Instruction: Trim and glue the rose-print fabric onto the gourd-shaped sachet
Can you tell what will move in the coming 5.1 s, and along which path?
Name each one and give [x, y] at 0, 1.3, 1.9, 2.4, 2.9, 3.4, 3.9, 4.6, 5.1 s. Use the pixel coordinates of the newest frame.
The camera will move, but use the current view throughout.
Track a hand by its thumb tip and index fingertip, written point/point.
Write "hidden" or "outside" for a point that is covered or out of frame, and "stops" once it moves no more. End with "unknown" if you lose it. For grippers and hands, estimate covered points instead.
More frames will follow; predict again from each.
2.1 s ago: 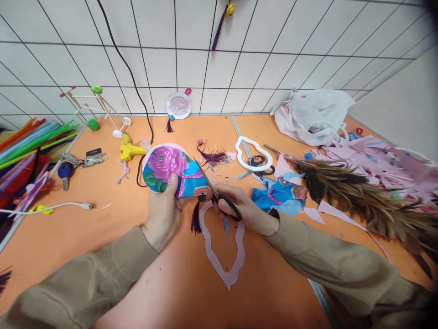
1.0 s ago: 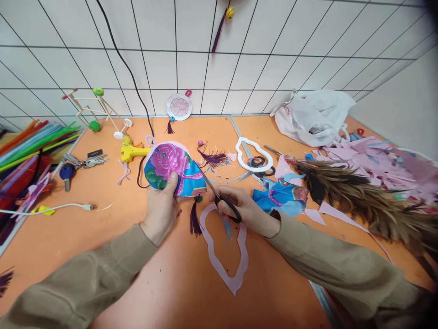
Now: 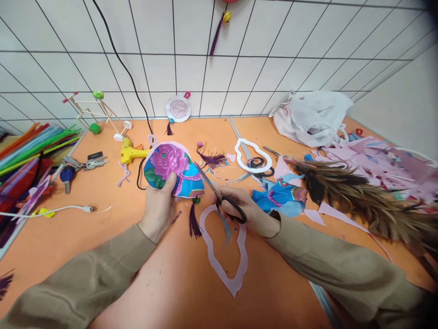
rose-print sachet with purple tassel: [172, 171] [194, 184] [194, 186] [194, 185] [196, 188] [197, 190] [197, 188] [192, 190] [192, 193]
black-handled scissors: [221, 198] [232, 192] [232, 197] stops
left hand: [180, 170]/[174, 167] [197, 182]/[192, 170] [197, 185]/[195, 177] [196, 186]/[197, 179] unknown
right hand: [219, 201]/[215, 205] [226, 198]/[213, 190] [227, 190]/[215, 176] [221, 191]/[219, 189] [225, 184]/[230, 192] [208, 174]/[220, 183] [208, 172]/[216, 181] [202, 174]/[210, 180] [204, 171]/[208, 179]

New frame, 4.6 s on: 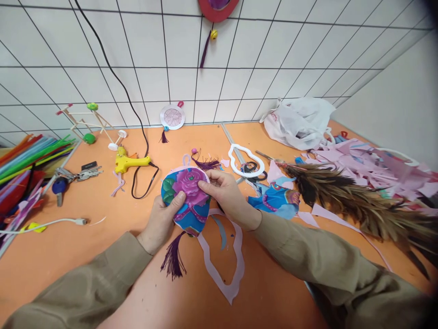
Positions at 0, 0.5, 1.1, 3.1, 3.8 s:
rose-print sachet with purple tassel: [187, 198] [187, 201] [188, 203] [179, 185] [186, 193]
left hand: [186, 191]/[189, 188] [186, 191]/[187, 191] [186, 190]/[188, 192] [176, 171]/[174, 175] [183, 180]/[182, 187]

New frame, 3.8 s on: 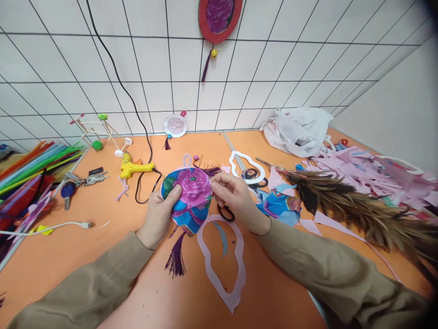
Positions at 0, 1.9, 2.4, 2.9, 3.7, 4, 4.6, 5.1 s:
black-handled scissors: [224, 210] [243, 189] [244, 194] [244, 199] [244, 197] [243, 196] [222, 197] [219, 195]
right hand: [209, 181]/[214, 192] [248, 196]/[246, 196] unknown

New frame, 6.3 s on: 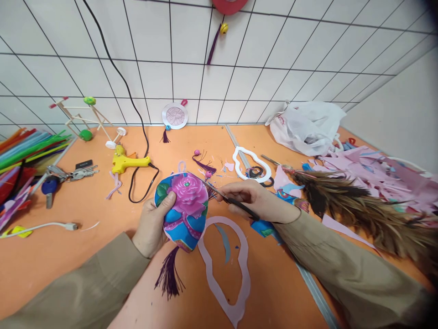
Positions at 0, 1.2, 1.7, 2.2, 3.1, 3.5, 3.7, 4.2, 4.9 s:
rose-print sachet with purple tassel: [183, 207] [185, 211] [186, 211] [183, 209] [155, 221] [139, 228] [164, 235] [174, 210] [176, 226]
black-handled scissors: [226, 198] [236, 199] [236, 200] [235, 181] [245, 190] [255, 196] stops
pink gourd-shaped outline frame: [225, 267] [225, 267] [225, 267] [225, 267] [225, 267] [231, 282] [230, 275] [236, 256] [237, 258]
right hand: [224, 208]/[219, 203] [231, 214]/[229, 205] [234, 211]/[231, 207] [234, 188]/[231, 181] [242, 195]/[234, 183] [207, 239]/[200, 238] [211, 227]/[208, 233] [223, 218]/[218, 222] [233, 224]/[231, 228]

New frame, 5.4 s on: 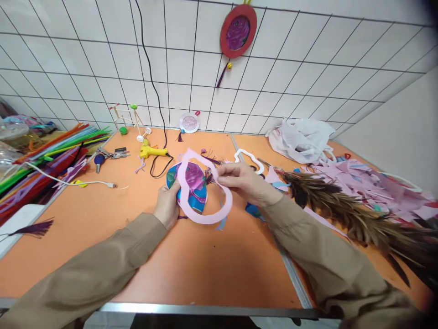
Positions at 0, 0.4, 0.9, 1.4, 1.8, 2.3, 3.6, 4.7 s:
rose-print sachet with purple tassel: [188, 186] [188, 189] [189, 188] [191, 190] [188, 191] [190, 192] [192, 196] [195, 192]
pink gourd-shaped outline frame: [203, 188] [193, 192] [195, 188] [195, 198] [191, 199] [191, 191] [193, 198] [196, 193]
right hand: [216, 181]/[217, 181] [204, 189]/[209, 189] [207, 184]/[213, 187] [219, 185]/[210, 191] [212, 189]/[200, 191] [211, 179]/[207, 177] [198, 174]/[201, 179] [203, 169]/[206, 178]

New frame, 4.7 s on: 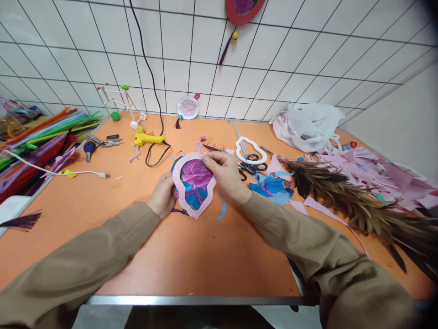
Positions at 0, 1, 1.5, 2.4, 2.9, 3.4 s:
rose-print sachet with purple tassel: [192, 183] [203, 175] [203, 166] [201, 167] [202, 169] [192, 149]
pink gourd-shaped outline frame: [194, 184] [203, 176] [203, 167] [202, 168] [202, 170] [193, 150]
left hand: [183, 165]/[191, 167] [198, 148]/[195, 158] [194, 141]/[190, 156] [193, 142]/[188, 156] [193, 141]/[191, 156] [175, 114]/[177, 130]
right hand: [201, 157]/[204, 168] [213, 148]/[212, 158] [219, 144]/[222, 163] [226, 146]/[223, 153] [220, 151]/[219, 167] [205, 173]/[185, 189]

